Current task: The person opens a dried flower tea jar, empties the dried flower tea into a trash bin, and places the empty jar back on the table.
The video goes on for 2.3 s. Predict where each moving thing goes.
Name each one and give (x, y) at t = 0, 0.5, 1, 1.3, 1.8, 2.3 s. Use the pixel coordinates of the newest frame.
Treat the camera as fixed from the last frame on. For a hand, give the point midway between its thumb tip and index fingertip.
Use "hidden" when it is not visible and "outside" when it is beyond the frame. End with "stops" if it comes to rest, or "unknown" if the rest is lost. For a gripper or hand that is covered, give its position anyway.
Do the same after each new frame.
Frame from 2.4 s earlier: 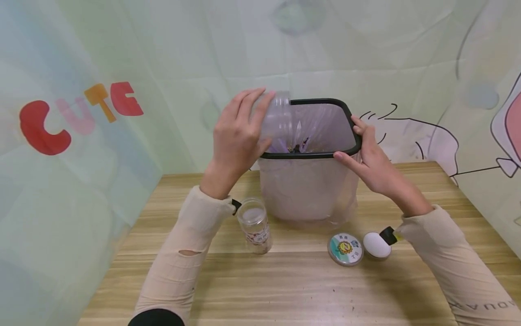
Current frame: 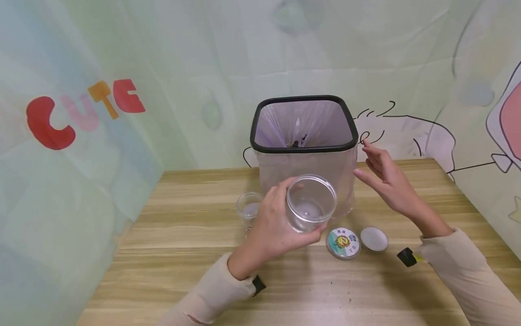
wide clear plastic jar: (309, 205) (311, 221) (307, 227) (305, 229) stops
left hand: (302, 204) (302, 221) (298, 227) (295, 228) stops
right hand: (349, 160) (353, 166) (352, 173) (350, 179) (349, 195) (349, 197)

